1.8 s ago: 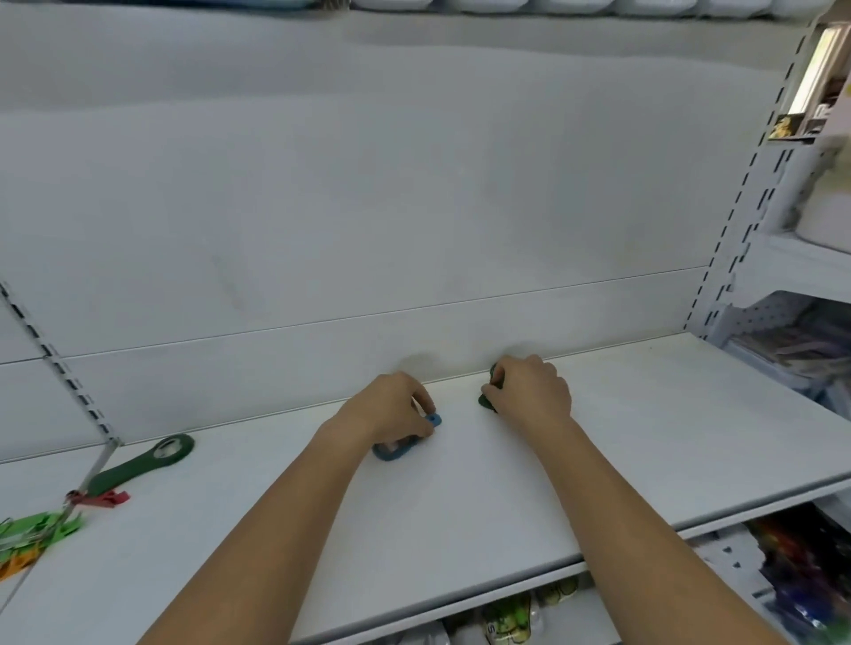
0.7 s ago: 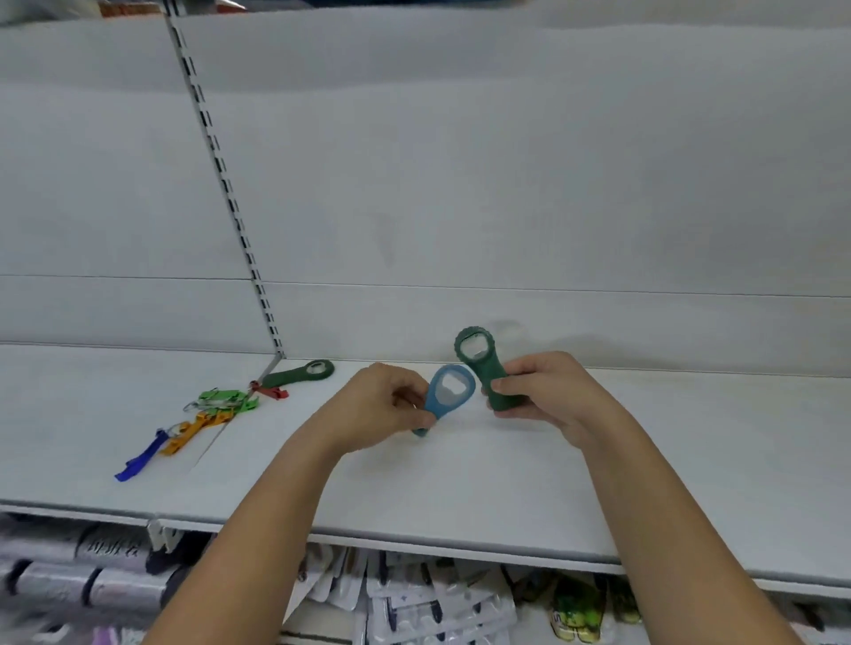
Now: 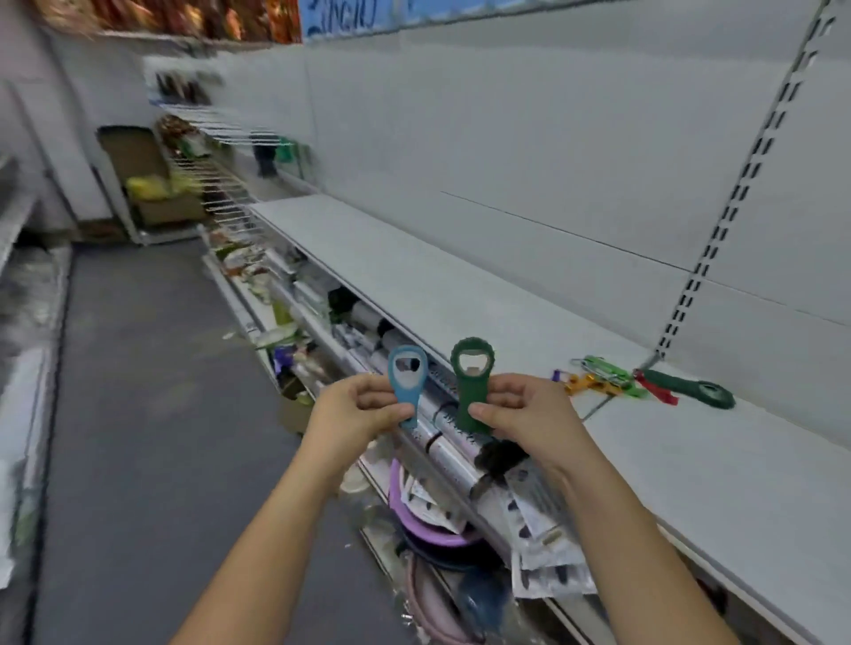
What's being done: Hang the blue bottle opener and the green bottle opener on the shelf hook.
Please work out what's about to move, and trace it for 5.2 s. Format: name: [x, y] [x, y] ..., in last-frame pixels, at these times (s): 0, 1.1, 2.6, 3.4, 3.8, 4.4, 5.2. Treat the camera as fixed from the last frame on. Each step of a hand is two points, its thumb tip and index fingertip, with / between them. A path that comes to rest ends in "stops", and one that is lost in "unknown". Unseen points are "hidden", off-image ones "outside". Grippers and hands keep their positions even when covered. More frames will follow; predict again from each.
light blue plastic bottle opener: [407, 382] [151, 288] [190, 185] [207, 172] [203, 163] [208, 146] [210, 146]
dark green plastic bottle opener: [472, 382] [199, 278] [214, 186] [219, 178] [216, 181] [211, 178] [210, 176]
left hand: [410, 411]/[401, 391] [154, 302]/[150, 296] [187, 192]/[188, 188] [202, 177]/[204, 172] [198, 168]/[200, 163] [201, 151]/[205, 148] [202, 151]/[207, 147]
right hand: [471, 411]/[474, 391] [203, 292]/[201, 283] [212, 191]/[213, 188] [215, 184]/[218, 179] [211, 187]/[215, 182] [207, 186]/[209, 179] [207, 182]/[209, 177]

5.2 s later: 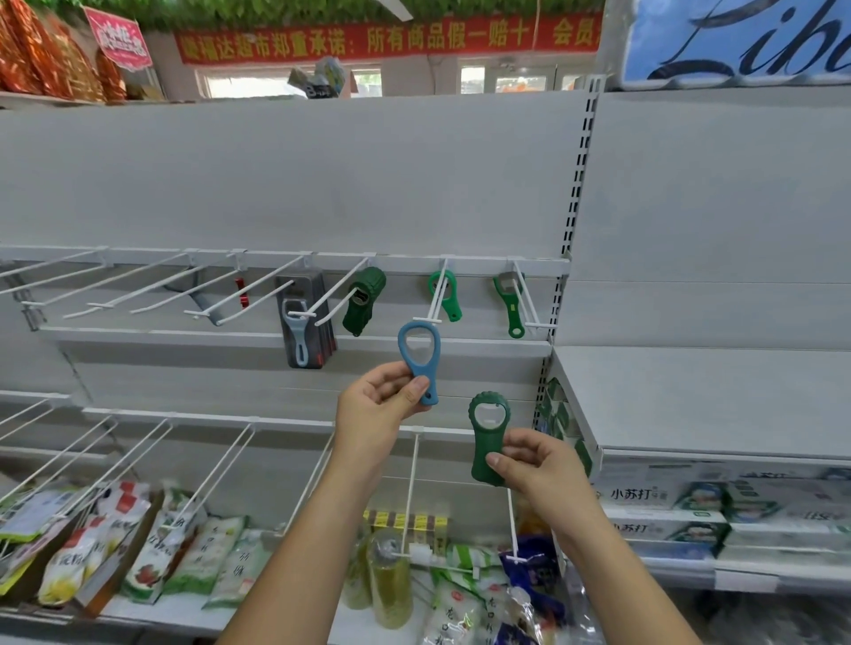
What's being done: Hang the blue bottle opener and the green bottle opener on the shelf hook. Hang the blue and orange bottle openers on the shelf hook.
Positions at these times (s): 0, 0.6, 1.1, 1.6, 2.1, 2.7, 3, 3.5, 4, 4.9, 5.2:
light blue plastic bottle opener: [422, 359] [430, 345] [445, 310] [449, 297] stops
dark green plastic bottle opener: [488, 436] [519, 438] [555, 449] [562, 439] [438, 436] [337, 396] [333, 367] [332, 353] [347, 339] [362, 305] [362, 305]
left hand: [423, 384]/[419, 366] [436, 364]/[431, 351] [451, 326]/[448, 324] [456, 313]/[452, 314] [372, 426]/[372, 417] [261, 441]/[262, 423] [264, 437]/[266, 418] [263, 437]/[267, 417] [253, 430]/[254, 412] [256, 417]/[260, 400] [336, 432]/[351, 409]
right hand: [491, 460]/[488, 442] [523, 461]/[521, 441] [558, 470]/[557, 453] [565, 459]/[566, 444] [440, 456]/[441, 438] [319, 414]/[323, 398] [315, 387]/[316, 368] [313, 368]/[313, 361] [327, 352]/[332, 350] [339, 369]/[347, 368] [389, 445]/[401, 423]

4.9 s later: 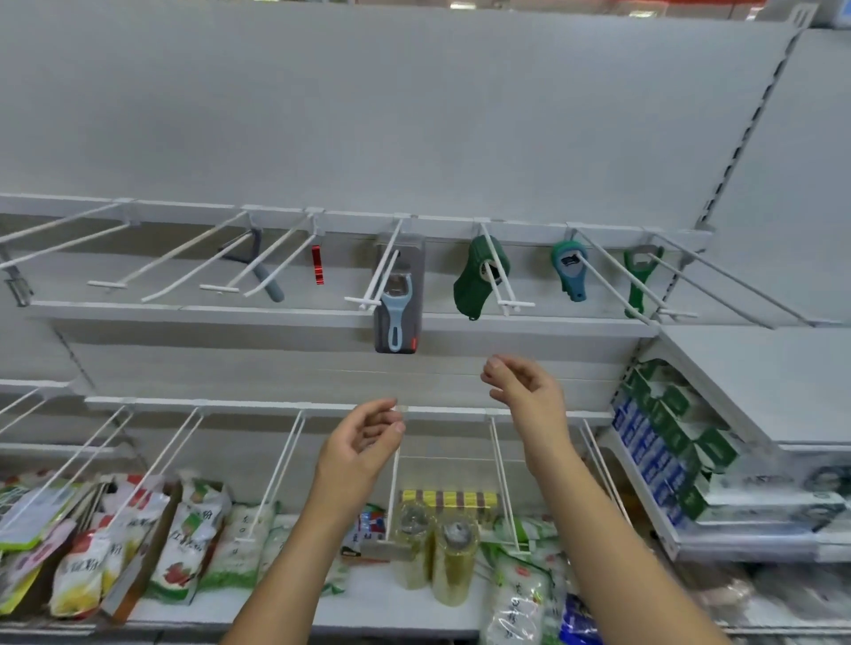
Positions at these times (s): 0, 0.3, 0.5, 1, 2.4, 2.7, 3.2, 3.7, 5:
left hand: [401, 425]/[399, 403] [540, 449]/[532, 415] [686, 488]/[678, 455] outside outside outside outside outside outside
right hand: [491, 363]/[490, 361] [597, 460]/[605, 433] [775, 525]/[786, 497] outside outside outside outside outside outside

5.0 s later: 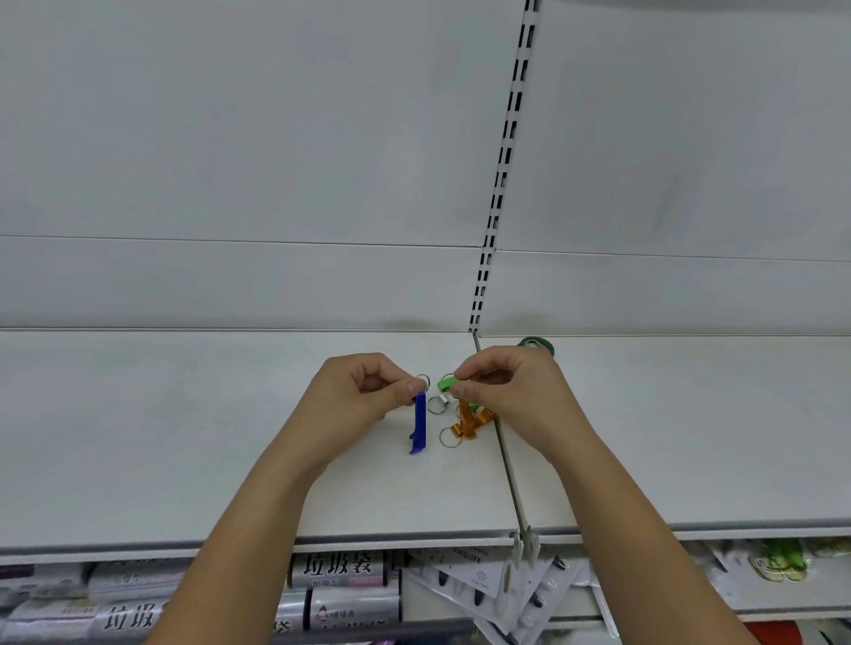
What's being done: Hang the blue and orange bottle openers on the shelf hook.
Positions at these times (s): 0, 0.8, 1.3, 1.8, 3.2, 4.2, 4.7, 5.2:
blue metal keychain bottle opener: [419, 423] [367, 394] [181, 514] outside hidden outside outside outside
orange metal keychain bottle opener: [467, 418] [422, 387] [269, 476] outside hidden outside outside outside
left hand: [422, 380]/[417, 388] [378, 354]/[377, 344] [199, 454]/[180, 435] outside unknown
right hand: [452, 388]/[456, 377] [431, 358]/[424, 338] [268, 459]/[245, 431] outside unknown

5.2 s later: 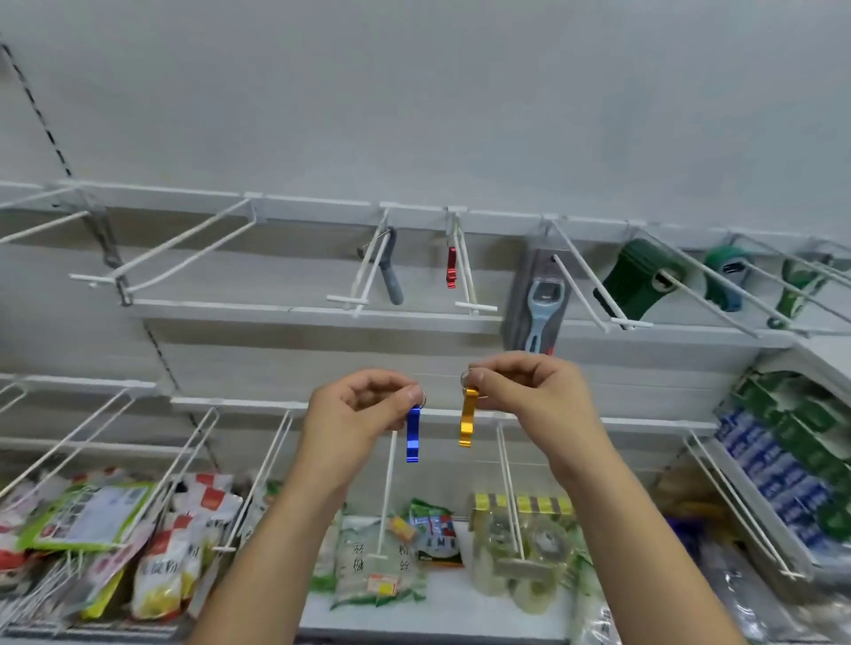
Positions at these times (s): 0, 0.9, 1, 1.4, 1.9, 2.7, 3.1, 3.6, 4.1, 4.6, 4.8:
blue metal keychain bottle opener: [414, 435] [407, 441] [408, 441] [402, 431] [396, 410] [380, 410] [422, 418] [445, 364] [462, 361] stops
orange metal keychain bottle opener: [468, 418] [472, 356] [471, 356] [465, 336] [454, 285] [449, 268] [457, 271] stops
left hand: [414, 394]/[416, 385] [408, 404]/[409, 393] [407, 404]/[408, 393] [400, 395]/[400, 385] [396, 374]/[394, 365] [377, 374]/[376, 365] [425, 380]/[424, 371] [448, 314]/[452, 305] [462, 313]/[468, 303] [453, 315]/[466, 304] [453, 315]/[466, 304]
right hand: [474, 376]/[469, 372] [490, 313]/[478, 307] [491, 313]/[479, 307] [477, 297]/[474, 293] [461, 251]/[459, 251] [461, 246]/[469, 244] [471, 372]/[468, 362] [489, 394]/[485, 384] [496, 397]/[490, 387] [503, 396]/[491, 385] [504, 396]/[492, 385]

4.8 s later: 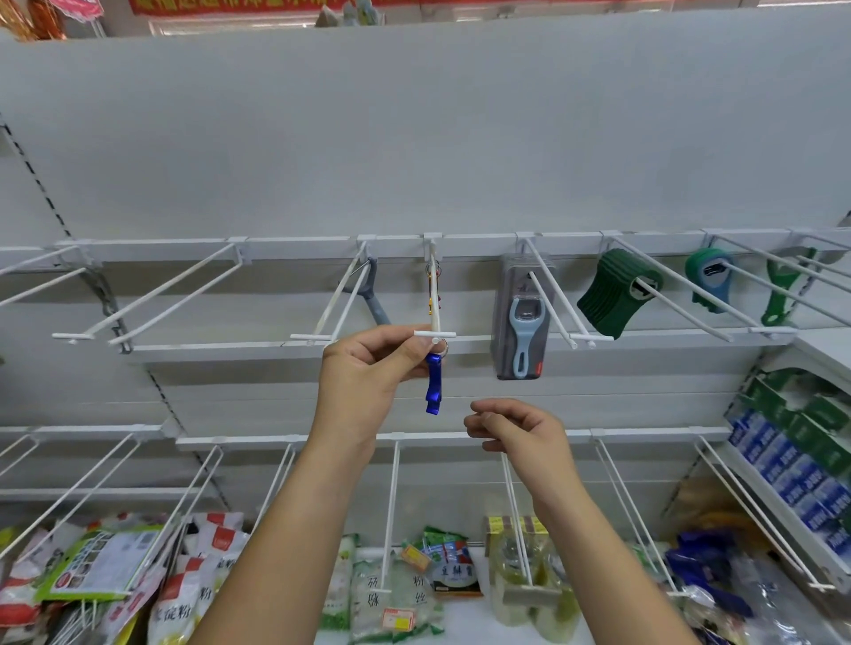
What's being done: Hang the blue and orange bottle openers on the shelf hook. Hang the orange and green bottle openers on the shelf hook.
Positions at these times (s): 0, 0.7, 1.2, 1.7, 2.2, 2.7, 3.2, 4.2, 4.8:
blue metal keychain bottle opener: [433, 383] [429, 357] [437, 290] [439, 297] [439, 297] [439, 297] hidden hidden hidden
left hand: [421, 341]/[432, 330] [423, 315]/[427, 305] [430, 275]/[431, 269] [425, 278]/[417, 276] [469, 454]/[461, 426] outside outside outside outside
right hand: [487, 417]/[473, 407] [475, 412]/[471, 398] [484, 415]/[484, 401] [508, 421]/[506, 408] [549, 464]/[545, 443] outside unknown

